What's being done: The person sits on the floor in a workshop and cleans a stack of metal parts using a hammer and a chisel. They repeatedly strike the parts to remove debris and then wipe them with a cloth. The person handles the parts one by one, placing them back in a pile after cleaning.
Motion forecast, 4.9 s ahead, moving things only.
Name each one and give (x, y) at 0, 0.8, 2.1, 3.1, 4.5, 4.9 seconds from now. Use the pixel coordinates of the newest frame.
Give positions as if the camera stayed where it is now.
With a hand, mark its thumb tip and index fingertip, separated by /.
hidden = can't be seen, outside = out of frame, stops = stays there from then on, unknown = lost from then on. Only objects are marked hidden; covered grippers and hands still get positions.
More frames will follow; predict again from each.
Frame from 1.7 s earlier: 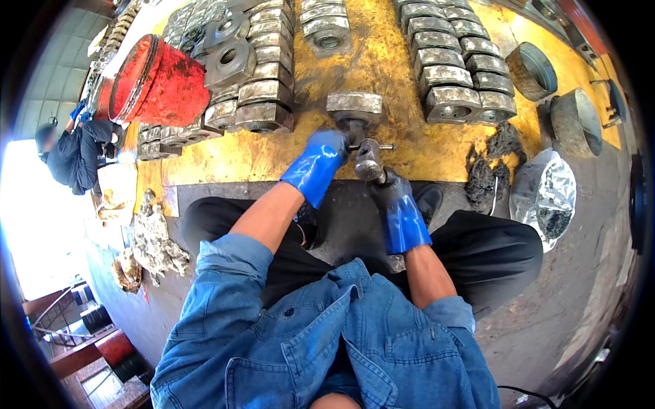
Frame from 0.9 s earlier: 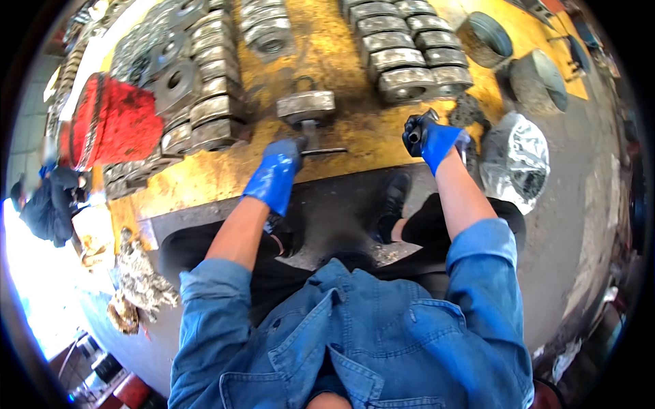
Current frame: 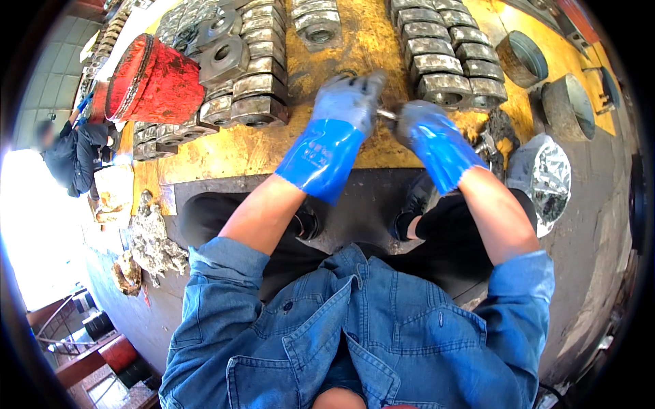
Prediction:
T-shaped metal punch with crossbar: (389, 115) (460, 71) (414, 115) (405, 64) (400, 123) (411, 116)
square metal block with bore: (353, 97) (352, 105) (330, 119) stops
dark metal ring: (343, 76) (343, 76) (341, 79) (308, 52) (286, 82) (285, 84)
long flat steel scraper blade: hidden (437, 61) (389, 93) (349, 49) (314, 78) (322, 76)
left hand: (374, 106)/(378, 81) (337, 107)/(333, 102) (332, 90)/(333, 80) (303, 56)/(302, 61) (280, 84)/(274, 83) (276, 87)/(275, 83)
right hand: (393, 123)/(398, 114) (456, 74)/(462, 73) (402, 100)/(397, 104) (379, 55)/(375, 62) (384, 98)/(357, 78) (398, 103)/(368, 76)

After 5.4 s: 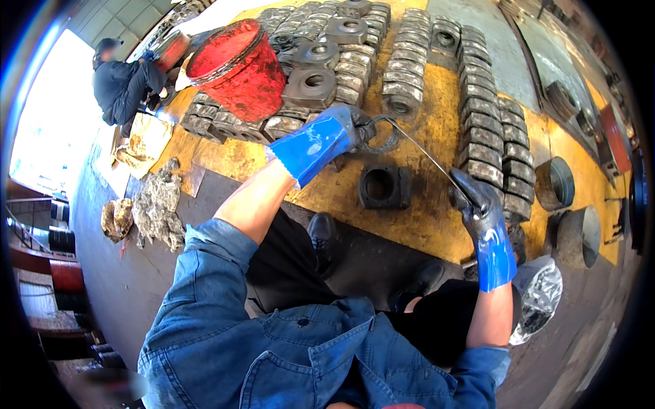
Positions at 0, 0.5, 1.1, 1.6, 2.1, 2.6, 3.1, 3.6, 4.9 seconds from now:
T-shaped metal punch with crossbar: (474, 202) (463, 196) (456, 198) (453, 200) stops
dark metal ring: (380, 134) (380, 116) (380, 111) (380, 111) (379, 114) (377, 111) (380, 111) (377, 109) (379, 100)
long flat steel scraper blade: (425, 153) (438, 147) (432, 146) (428, 147) (424, 148) (430, 147) (431, 146) (424, 145) (425, 145)
left hand: (370, 134)/(369, 131) (368, 123)/(367, 121) (367, 120)/(368, 116) (370, 120)/(368, 117) (373, 123)/(368, 127) (371, 117)/(369, 116) (373, 119)/(372, 117) (369, 113)/(366, 107) (371, 108)/(371, 102)
right hand: (459, 196)/(457, 175) (454, 193)/(452, 183) (448, 186)/(446, 175) unknown

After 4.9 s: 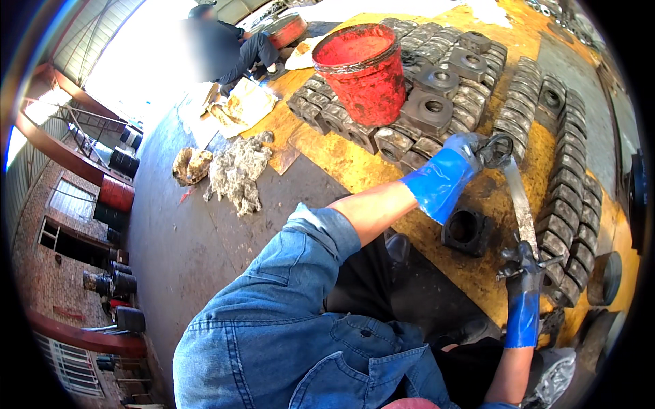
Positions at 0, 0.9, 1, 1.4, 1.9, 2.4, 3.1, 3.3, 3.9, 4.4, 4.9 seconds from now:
T-shaped metal punch with crossbar: (525, 268) (535, 268) (538, 267) (543, 276) (553, 273) (548, 273) (547, 273) (545, 267) (545, 276) (551, 275) (551, 273)
dark metal ring: (497, 150) (499, 150) (499, 151) (503, 158) (497, 161) (494, 161) (502, 156) (499, 149) (494, 135) (500, 161) (494, 150)
left hand: (489, 156)/(490, 149) (491, 157)/(492, 150) (491, 158)/(491, 150) (487, 164)/(493, 156) (483, 158)/(488, 153) (479, 157)/(485, 151) (487, 152)/(492, 149) (480, 143)/(486, 144) (480, 142)/(485, 136) (487, 159)/(490, 156) (489, 147)/(491, 150)
right hand: (524, 244)/(518, 241) (533, 244)/(527, 239) (535, 245)/(528, 240) (544, 255)/(537, 252) (549, 254)/(536, 255) (545, 249)/(528, 250) (547, 250)/(531, 250) (544, 245)/(527, 240) (551, 250)/(532, 250) (553, 250)/(535, 253) (548, 249)/(530, 252)

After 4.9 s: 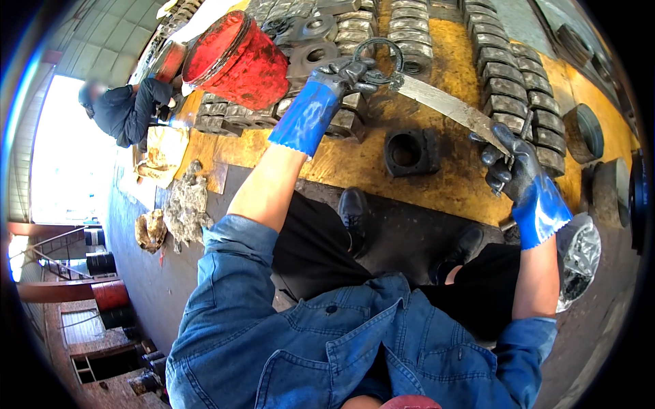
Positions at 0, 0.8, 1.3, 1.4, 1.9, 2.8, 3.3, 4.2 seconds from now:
T-shaped metal punch with crossbar: (513, 153) (511, 159) (508, 159) (508, 160) (499, 159) (478, 157) (569, 163) hidden
dark metal ring: (378, 61) (390, 66) (384, 89) (385, 95) (386, 115) (385, 132) (388, 120) (387, 121)
long flat steel scraper blade: (448, 106) (452, 109) (450, 120) (448, 123) (441, 131) (435, 138) (508, 102) (556, 256)
left hand: (369, 61)/(376, 63) (380, 68)/(381, 67) (377, 92)/(374, 88) (376, 97)/(374, 92) (375, 113)/(374, 108) (358, 127)/(359, 120) (364, 116)/(360, 115) (354, 114)/(349, 111)
right hand: (494, 130)/(476, 143) (498, 126)/(484, 137) (491, 130)/(482, 141) (491, 133)/(481, 141) (478, 137)/(477, 147) (460, 161)/(460, 153) (552, 143)/(537, 138) (537, 283)/(537, 281)

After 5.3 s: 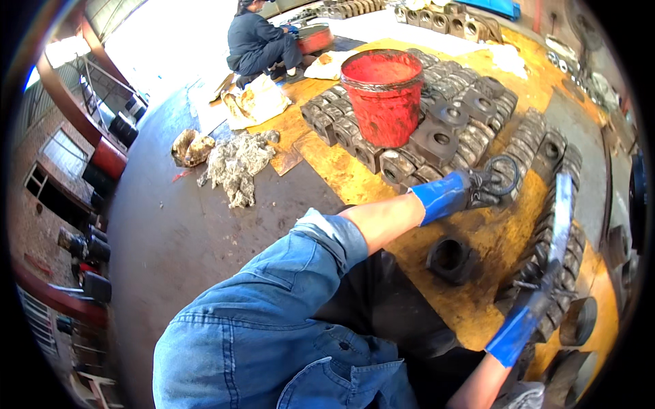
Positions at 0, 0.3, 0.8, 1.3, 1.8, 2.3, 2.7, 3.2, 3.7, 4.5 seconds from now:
T-shaped metal punch with crossbar: (540, 288) (517, 265) (507, 262) (494, 262) (491, 264) (515, 277) (501, 277) (508, 283) (506, 282) (515, 276)
dark metal ring: (499, 175) (494, 164) (498, 165) (485, 166) (473, 164) (476, 150) (458, 135) (475, 148) (492, 172) (512, 198)
long flat steel scraper blade: (561, 223) (525, 196) (518, 193) (507, 193) (503, 186) (529, 200) (496, 200) (514, 201) (502, 214) (516, 217)
left hand: (490, 176)/(497, 180) (479, 171)/(491, 173) (492, 179)/(505, 183) (488, 177)/(500, 187) (478, 167)/(488, 179) (475, 154)/(481, 152) (466, 141)/(482, 148) (470, 148)/(476, 150) (483, 173)/(489, 172) (487, 207)/(493, 196)
right hand: (554, 261)/(544, 254) (525, 238)/(517, 231) (512, 236)/(507, 221) (500, 234)/(490, 222) (498, 237)/(483, 223) (527, 250)/(512, 241) (504, 252)/(491, 241) (520, 254)/(507, 246) (513, 254)/(504, 248) (522, 251)/(514, 245)

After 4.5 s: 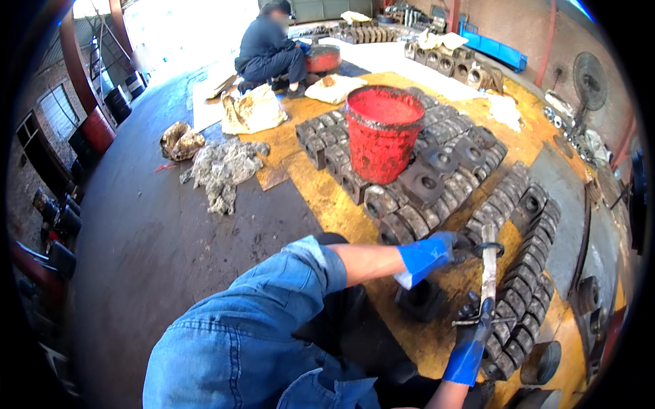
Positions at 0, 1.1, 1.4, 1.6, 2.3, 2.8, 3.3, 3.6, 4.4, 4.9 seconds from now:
T-shaped metal punch with crossbar: (481, 321) (477, 314) (473, 304) (470, 300) (471, 313) (464, 315) (469, 318) (463, 318) (464, 319) (478, 312)
dark metal ring: (488, 251) (488, 247) (470, 249) (464, 246) (457, 223) (447, 229) (444, 230) (440, 235) (445, 243) (451, 232)
long flat steel scraper blade: (489, 268) (483, 262) (474, 268) (471, 267) (479, 263) (471, 264) (475, 264) (466, 265) (465, 267) (474, 266)
left hand: (463, 256)/(471, 247) (506, 226)/(496, 215) (494, 238)/(489, 234) (484, 239)/(482, 235) (459, 207)/(455, 202) (446, 210)/(443, 208) (442, 213)/(440, 210) (440, 216)/(439, 213) (442, 220)/(440, 219) (443, 215)/(446, 210)
right hand: (490, 299)/(484, 293) (483, 293)/(477, 285) (472, 291)/(469, 284) (466, 290)/(465, 281) (472, 308)/(481, 293) (461, 308)/(477, 287) (472, 306)/(481, 290) (462, 311)/(477, 288) (464, 312)/(476, 289) (474, 303)/(478, 289)

